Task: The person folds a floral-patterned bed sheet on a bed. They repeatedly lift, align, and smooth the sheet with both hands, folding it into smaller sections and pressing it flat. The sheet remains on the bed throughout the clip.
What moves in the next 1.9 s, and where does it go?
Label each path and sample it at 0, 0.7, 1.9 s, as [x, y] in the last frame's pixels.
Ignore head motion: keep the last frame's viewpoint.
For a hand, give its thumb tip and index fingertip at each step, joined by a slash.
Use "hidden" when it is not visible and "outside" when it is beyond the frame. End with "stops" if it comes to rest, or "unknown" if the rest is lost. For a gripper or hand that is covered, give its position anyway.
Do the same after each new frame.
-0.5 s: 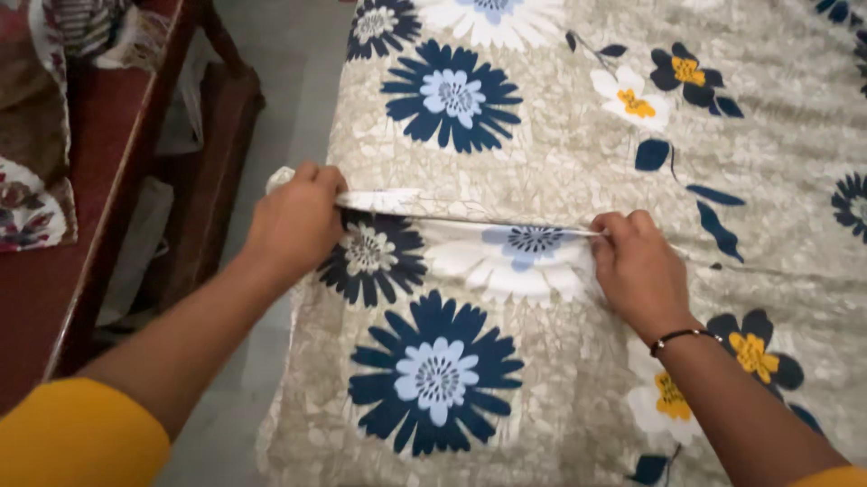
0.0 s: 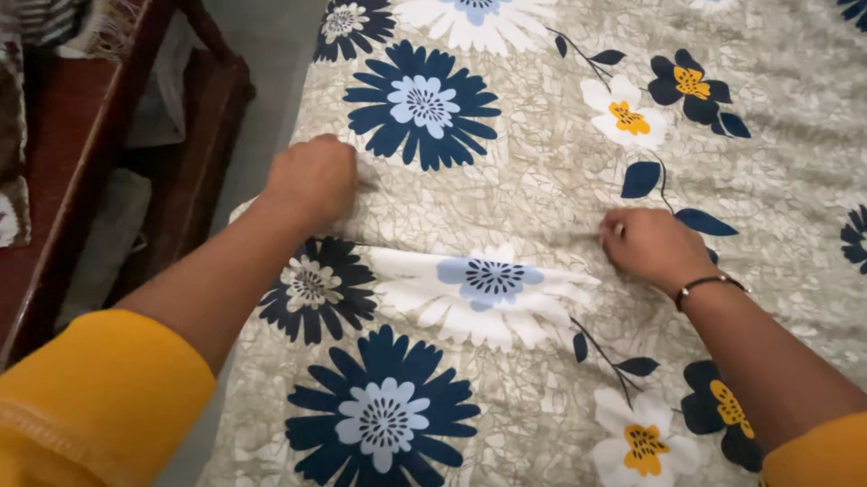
floral-patterned bed sheet: [522, 277] [540, 276] [595, 269]
left hand: [346, 188]/[339, 173] [517, 301]/[521, 248] [592, 170]/[598, 149]
right hand: [609, 236]/[612, 232] [651, 297]/[666, 234] [813, 223]/[820, 208]

